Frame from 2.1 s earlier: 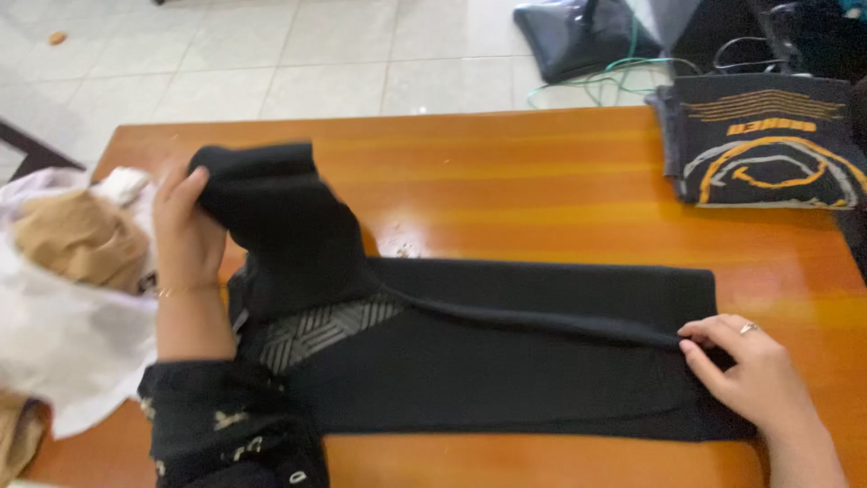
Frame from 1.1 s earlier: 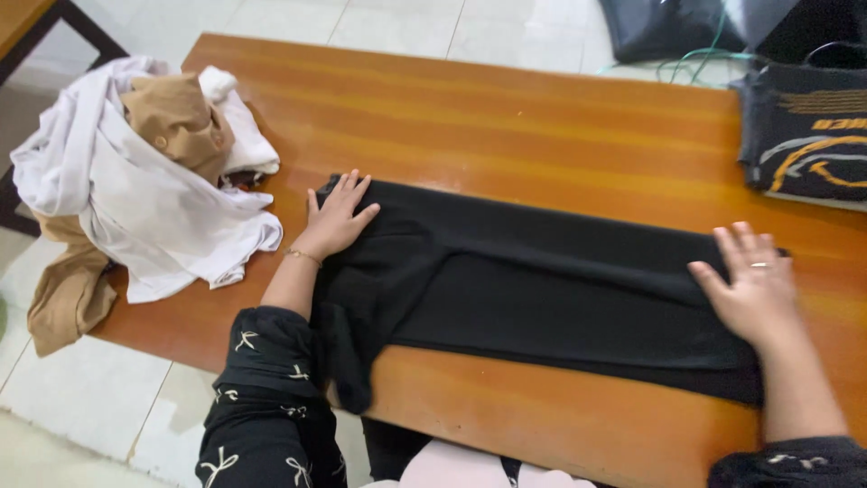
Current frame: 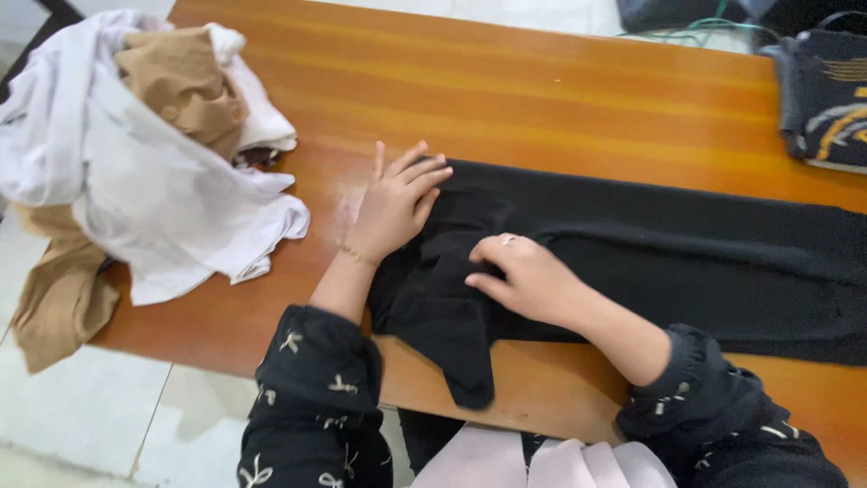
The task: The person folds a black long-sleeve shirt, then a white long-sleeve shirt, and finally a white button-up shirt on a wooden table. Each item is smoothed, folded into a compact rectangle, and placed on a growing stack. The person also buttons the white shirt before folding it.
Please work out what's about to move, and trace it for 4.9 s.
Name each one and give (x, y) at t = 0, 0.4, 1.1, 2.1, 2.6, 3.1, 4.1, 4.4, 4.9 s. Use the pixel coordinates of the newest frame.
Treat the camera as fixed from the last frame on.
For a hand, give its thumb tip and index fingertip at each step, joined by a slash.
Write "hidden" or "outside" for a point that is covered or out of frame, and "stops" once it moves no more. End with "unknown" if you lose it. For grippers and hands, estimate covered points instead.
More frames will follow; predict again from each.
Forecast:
black long-sleeve shirt with gray pattern: (630, 258) (635, 255) (649, 252) (658, 255) (652, 256) (666, 248) (633, 276) (640, 274) (646, 267)
left hand: (438, 192)/(451, 173) (445, 190)/(452, 189) (429, 196)/(445, 182) (419, 208)/(448, 199) (413, 213)/(450, 208) (425, 208)/(440, 198) (451, 166)/(448, 163) (512, 179)/(513, 156) (559, 240)/(563, 198)
right hand: (472, 279)/(475, 263) (571, 241)/(558, 235) (507, 256)/(508, 246) (517, 262)/(508, 258) (735, 211)/(735, 202) outside (845, 248)/outside (848, 248)/outside (863, 230)/outside

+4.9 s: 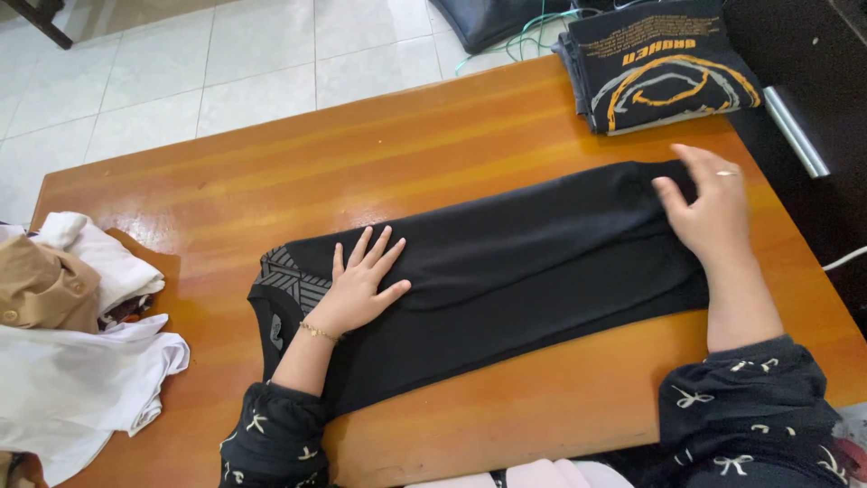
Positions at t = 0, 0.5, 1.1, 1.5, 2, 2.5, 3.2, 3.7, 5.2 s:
black long-sleeve shirt with gray pattern: (494, 278) (489, 256) (484, 249) (479, 247) (451, 238) (450, 232) (455, 242) (448, 249) (444, 242)
left hand: (407, 283)/(404, 241) (389, 247)/(389, 209) (378, 245)/(386, 241) (442, 296)/(409, 252) (345, 231)/(324, 198) (457, 273)/(446, 230) (446, 285)/(436, 240) (508, 372)/(504, 320) (408, 361)/(413, 365)
right hand: (660, 180)/(673, 147) (597, 213)/(602, 180) (606, 214)/(611, 181) (607, 216)/(610, 183) (587, 237)/(580, 226) (570, 259)/(564, 242) (538, 293)/(535, 281) (528, 306)/(512, 293) (519, 380)/(482, 326)

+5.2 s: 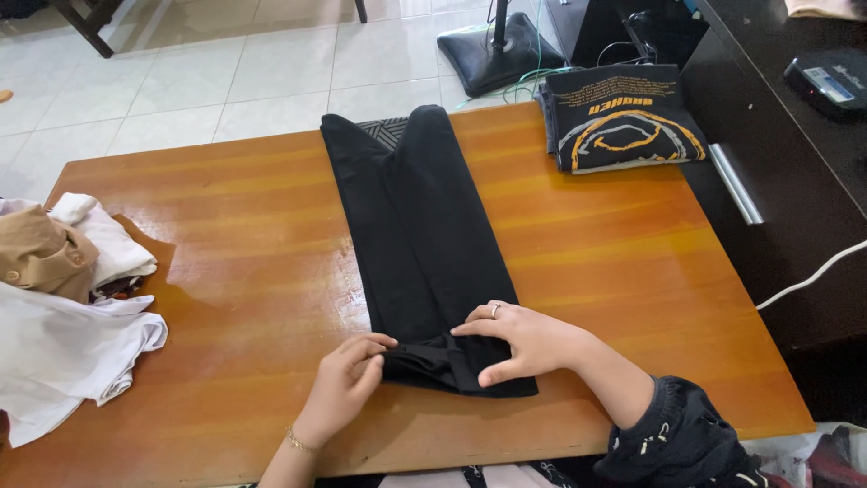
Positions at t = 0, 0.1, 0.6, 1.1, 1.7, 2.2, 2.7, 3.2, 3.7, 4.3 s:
black long-sleeve shirt with gray pattern: (427, 251) (427, 251) (423, 248) (423, 249) (437, 287) (436, 264) (455, 218) (460, 220) (453, 213) (453, 213)
left hand: (379, 358)/(383, 363) (371, 352)/(377, 362) (371, 352)/(383, 352) (386, 395)/(408, 369) (413, 432)/(411, 425) (404, 330)/(397, 302) (406, 261)/(396, 237) (402, 313)/(369, 255) (451, 322)/(445, 278) (454, 340)/(443, 280)
right hand: (479, 385)/(453, 334) (490, 407)/(444, 334) (484, 376)/(438, 339) (492, 362)/(446, 339) (504, 371)/(499, 371) (503, 305)/(502, 264) (519, 258)/(522, 233) (531, 283)/(539, 235) (471, 321)/(468, 268) (478, 344)/(467, 276)

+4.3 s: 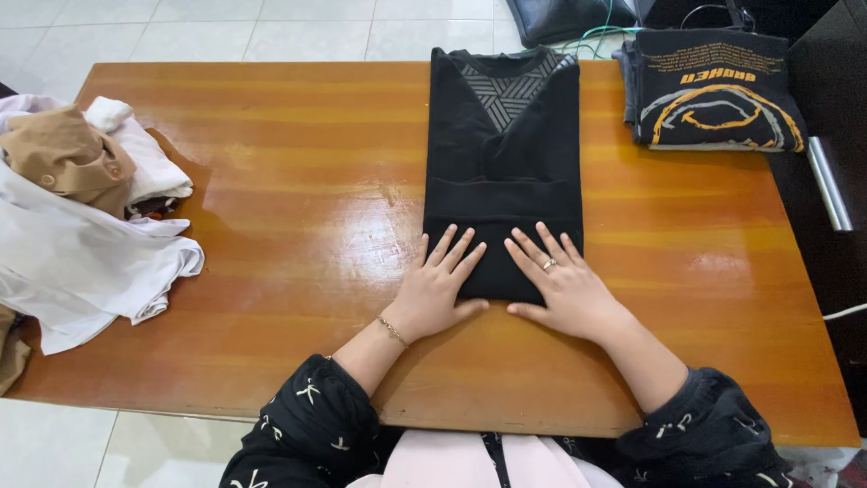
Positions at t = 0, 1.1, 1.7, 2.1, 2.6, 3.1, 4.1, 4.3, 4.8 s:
black long-sleeve shirt with gray pattern: (504, 176) (510, 299) (510, 276) (498, 256) (496, 257) (497, 257) (493, 272) (494, 270) (595, 166)
left hand: (487, 308)/(484, 246) (446, 338)/(424, 339) (435, 263)/(413, 221) (490, 301)/(493, 253) (488, 298)/(490, 253) (487, 299)/(491, 254) (434, 264)/(427, 232) (437, 273)/(424, 232) (530, 172)/(515, 123)
right hand: (510, 316)/(509, 246) (638, 315)/(593, 297) (578, 264)/(597, 208) (521, 271)/(529, 220) (521, 275)/(521, 230) (522, 274)/(522, 230) (570, 263)/(588, 239) (573, 269)/(586, 229) (707, 171)/(733, 123)

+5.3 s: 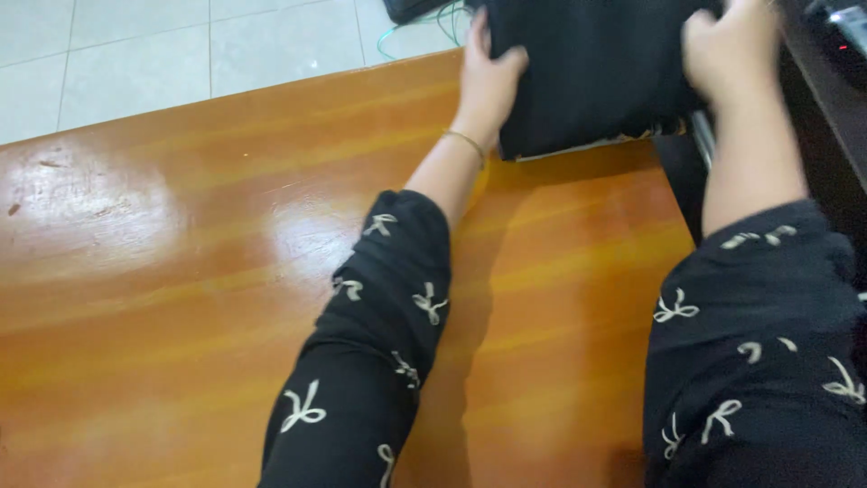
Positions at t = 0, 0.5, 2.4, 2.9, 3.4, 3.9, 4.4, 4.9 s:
black long-sleeve shirt with gray pattern: (603, 68) (584, 63) (522, 91) stops
white long-sleeve shirt: outside outside (29, 331) (302, 330) (352, 278) (324, 280) (339, 275) (567, 410)
left hand: (520, 53)/(485, 13) (541, 99)/(490, 60) (165, 385)/(118, 362) (310, 403)/(305, 377) (212, 306)/(214, 301) (221, 328)/(207, 312) (267, 322)/(263, 305) outside

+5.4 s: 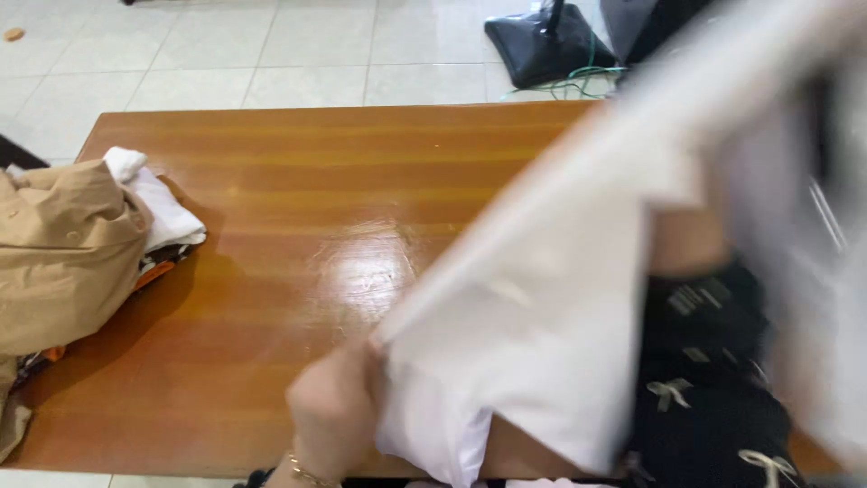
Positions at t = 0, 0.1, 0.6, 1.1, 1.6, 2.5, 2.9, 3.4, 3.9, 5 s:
white long-sleeve shirt: (555, 285) (458, 242) (430, 249) (469, 241) (473, 242) (459, 233) (449, 199) (447, 197) (452, 207) (453, 207)
left hand: (372, 358)/(373, 355) (325, 320)/(319, 343) (276, 332)/(260, 320) (301, 257)/(296, 249) (320, 260)/(308, 230) (336, 223)/(313, 202) (335, 195)/(317, 173) (371, 296)/(349, 250) (363, 293)/(337, 251) (286, 275)/(274, 263)
right hand: (547, 34)/outside (479, 49)/outside (491, 266)/(490, 222) (561, 270)/(565, 229) (581, 283)/(590, 231) (561, 284)/(566, 245) (548, 243)/(551, 206) (590, 270)/(601, 231) (605, 277)/(610, 241) (608, 283)/(615, 245)

